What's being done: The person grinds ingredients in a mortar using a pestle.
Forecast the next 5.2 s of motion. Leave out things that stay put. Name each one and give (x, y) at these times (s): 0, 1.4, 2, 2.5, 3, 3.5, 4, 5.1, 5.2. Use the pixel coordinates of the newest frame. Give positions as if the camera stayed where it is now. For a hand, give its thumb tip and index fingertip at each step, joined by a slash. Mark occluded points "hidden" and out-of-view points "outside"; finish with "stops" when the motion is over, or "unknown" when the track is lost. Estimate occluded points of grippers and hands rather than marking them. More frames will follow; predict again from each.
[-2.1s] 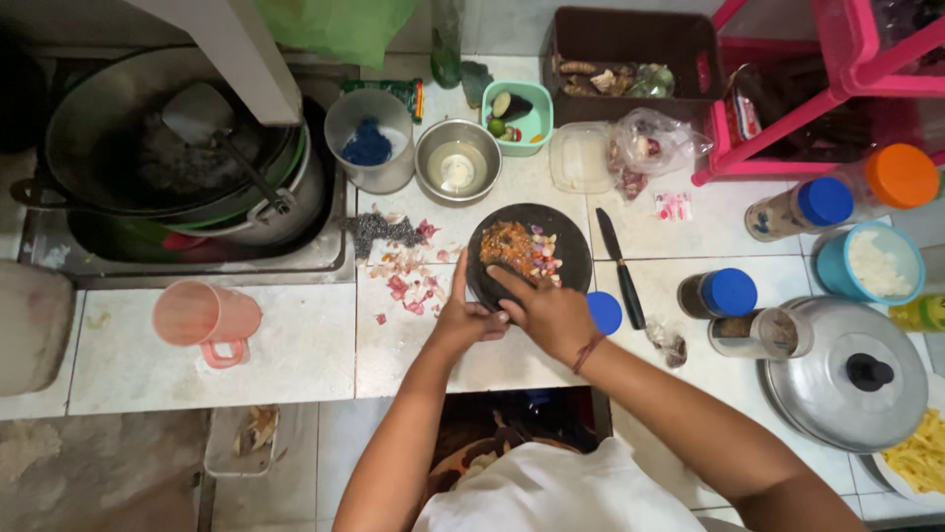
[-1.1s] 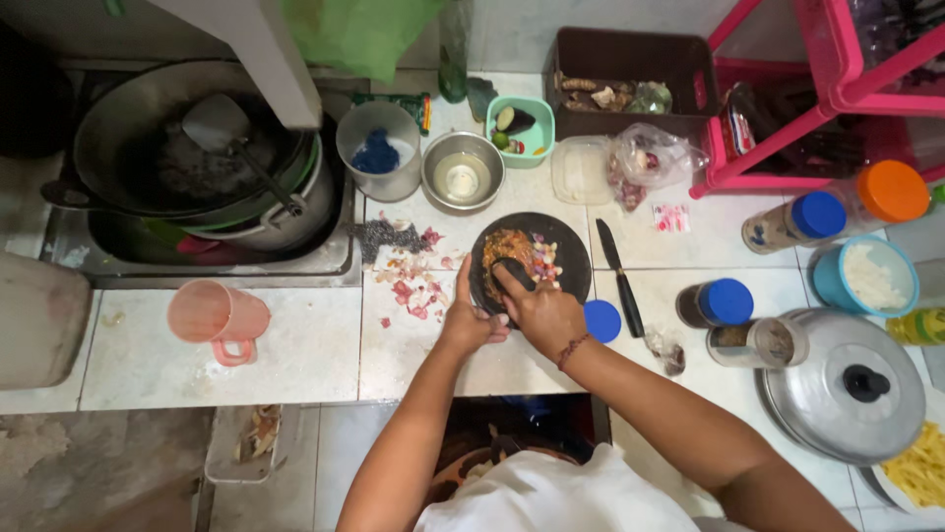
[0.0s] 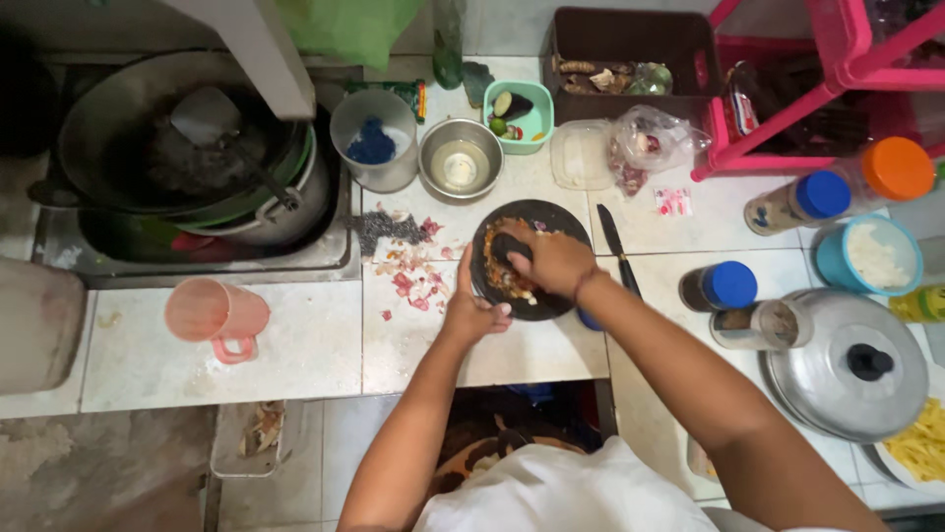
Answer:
dark stone pestle: (511, 250) (532, 233) (515, 276) (515, 277) (511, 270) (546, 295) (519, 254) stops
left hand: (503, 308)/(467, 248) (508, 299)/(468, 241) (507, 315)/(470, 253) (508, 312)/(471, 251) (504, 311)/(469, 248) (500, 300)/(472, 238) (499, 297)/(468, 242) (551, 316)/(470, 254) (553, 313)/(467, 256)
right hand: (512, 259)/(506, 226) (530, 246)/(522, 219) (517, 292)/(512, 257) (518, 293)/(515, 260) (513, 288)/(511, 253) (571, 319)/(530, 309) (531, 273)/(515, 237) (528, 277)/(507, 246) (526, 278)/(507, 250)

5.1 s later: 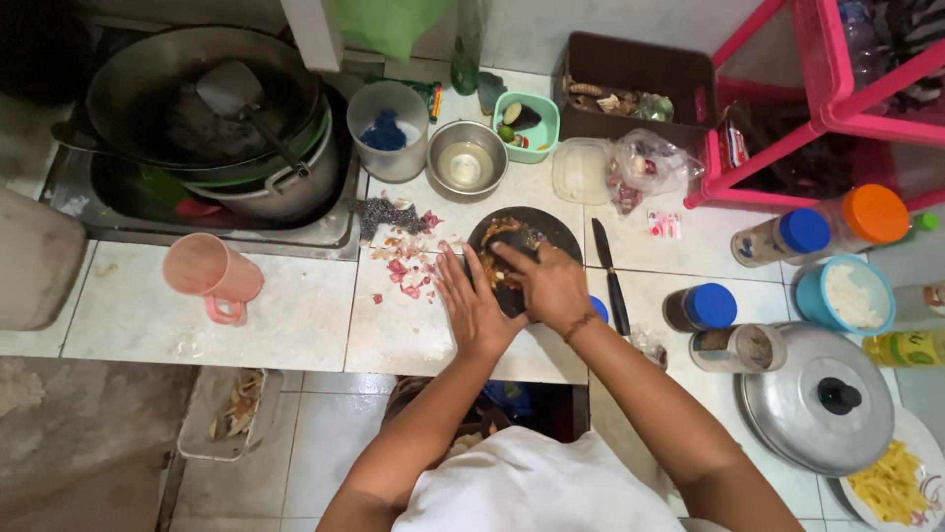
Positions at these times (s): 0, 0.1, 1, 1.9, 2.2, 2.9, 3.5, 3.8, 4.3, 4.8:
dark stone pestle: (511, 260) (509, 256) (513, 269) (508, 267) (506, 247) (498, 266) (502, 268) (495, 266) (525, 237) (500, 258)
left hand: (534, 314)/(462, 245) (536, 311)/(459, 247) (529, 308)/(460, 247) (530, 312)/(461, 249) (527, 323)/(459, 254) (517, 324)/(460, 254) (509, 311)/(457, 256) (502, 295)/(458, 244) (514, 322)/(456, 252) (514, 326)/(455, 256)
right hand: (516, 273)/(499, 241) (514, 274)/(498, 244) (521, 296)/(503, 262) (515, 293)/(498, 259) (504, 249)/(497, 221) (493, 281)/(490, 248) (495, 289)/(494, 254) (487, 290)/(485, 255) (525, 239)/(529, 214) (498, 276)/(496, 245)

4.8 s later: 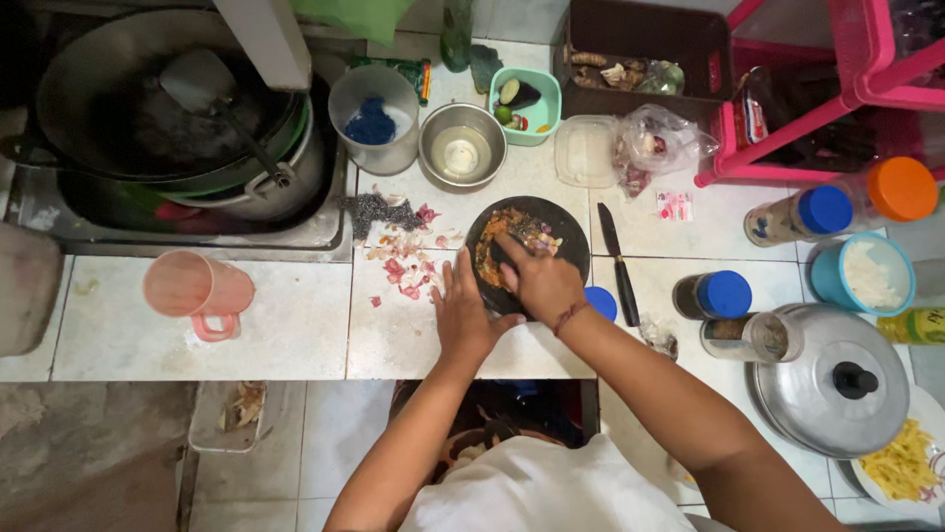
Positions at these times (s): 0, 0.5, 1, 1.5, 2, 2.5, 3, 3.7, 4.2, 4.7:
dark stone pestle: (506, 253) (512, 266) (512, 274) (513, 265) (524, 231) (514, 260) (519, 227) (507, 247) (532, 225) (514, 223)
right hand: (505, 272)/(502, 239) (510, 292)/(499, 258) (507, 296)/(499, 261) (509, 288)/(501, 251) (521, 234)/(523, 208) (514, 269)/(520, 240) (515, 234)/(512, 213) (508, 261)/(508, 230) (523, 231)/(522, 209) (512, 224)/(511, 202)

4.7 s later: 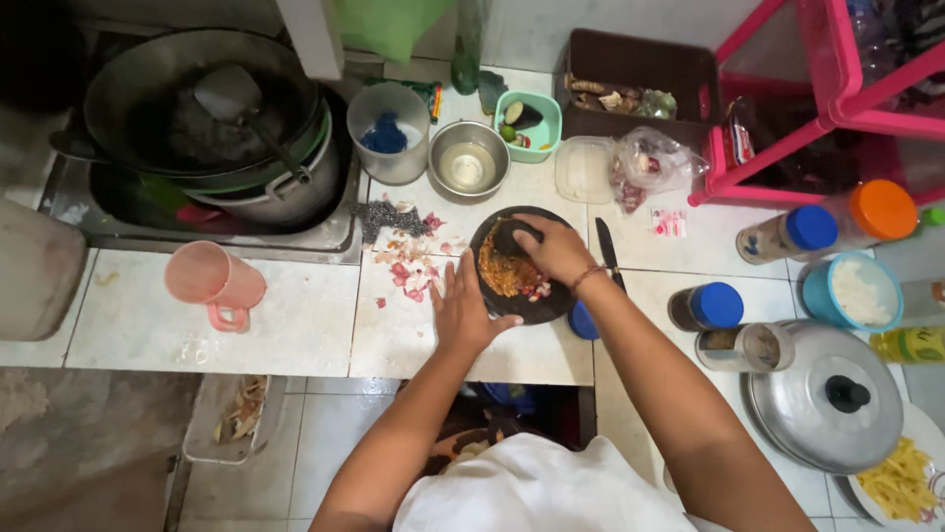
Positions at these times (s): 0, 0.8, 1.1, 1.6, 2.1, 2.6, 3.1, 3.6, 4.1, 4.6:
dark stone pestle: (515, 236) (557, 305) (534, 263) (517, 266) (518, 271) (518, 270) (519, 265) (504, 264) (507, 265) (516, 275)
left hand: (519, 325)/(462, 253) (497, 308)/(470, 248) (513, 315)/(468, 264) (517, 315)/(467, 241) (515, 301)/(465, 244) (515, 319)/(466, 245) (516, 322)/(466, 240) (509, 320)/(465, 241) (513, 319)/(463, 245) (515, 330)/(464, 247)
right hand: (513, 237)/(513, 217) (571, 329)/(538, 306) (540, 276)/(525, 242) (512, 288)/(512, 254) (507, 291)/(507, 257) (507, 287)/(503, 253) (509, 283)/(506, 247) (497, 280)/(496, 248) (500, 283)/(498, 246) (520, 301)/(508, 265)

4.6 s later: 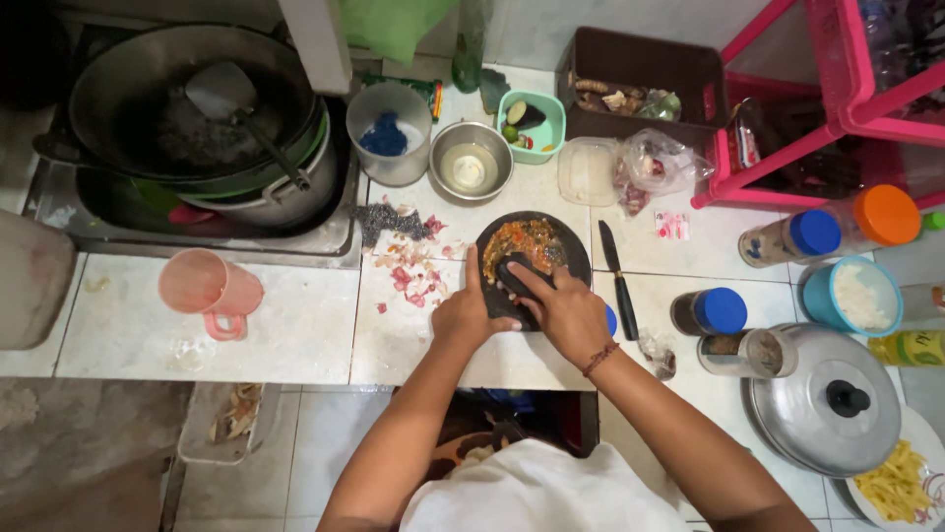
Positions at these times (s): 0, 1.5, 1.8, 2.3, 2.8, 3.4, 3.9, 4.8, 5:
right hand: (522, 302)/(510, 266) (521, 302)/(515, 266) (521, 299)/(518, 261) (514, 298)/(505, 263) (520, 293)/(514, 256) (519, 295)/(510, 261) (523, 298)/(514, 263) (521, 269)/(521, 234) (509, 311)/(506, 274)

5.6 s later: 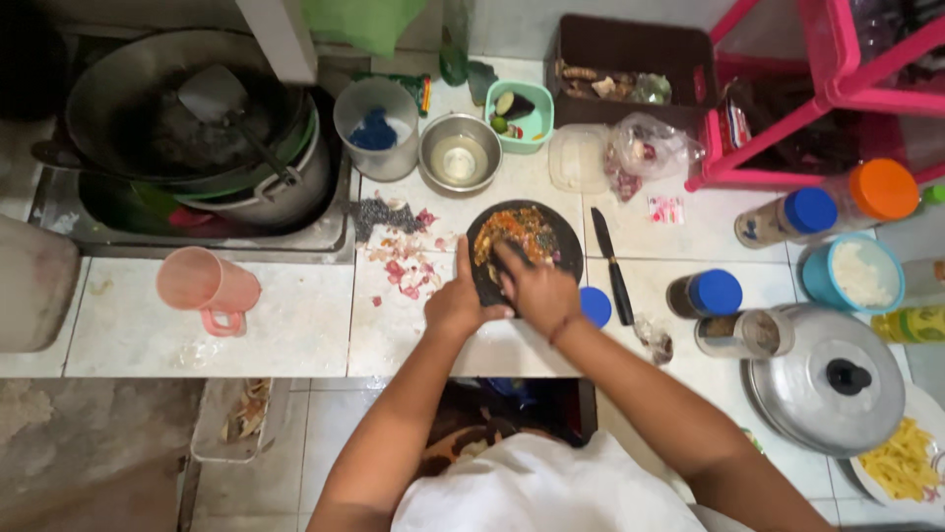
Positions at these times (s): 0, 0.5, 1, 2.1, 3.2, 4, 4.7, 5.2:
dark stone pestle: (506, 257) (507, 250) (500, 261) (501, 250) (518, 235) (544, 222) (523, 222) (499, 256)
right hand: (506, 282)/(502, 245) (510, 265)/(505, 232) (500, 274)/(495, 245) (501, 263)/(498, 230) (518, 239)/(522, 215) (553, 212)/(545, 204) (530, 217)/(521, 210) (500, 273)/(490, 240)

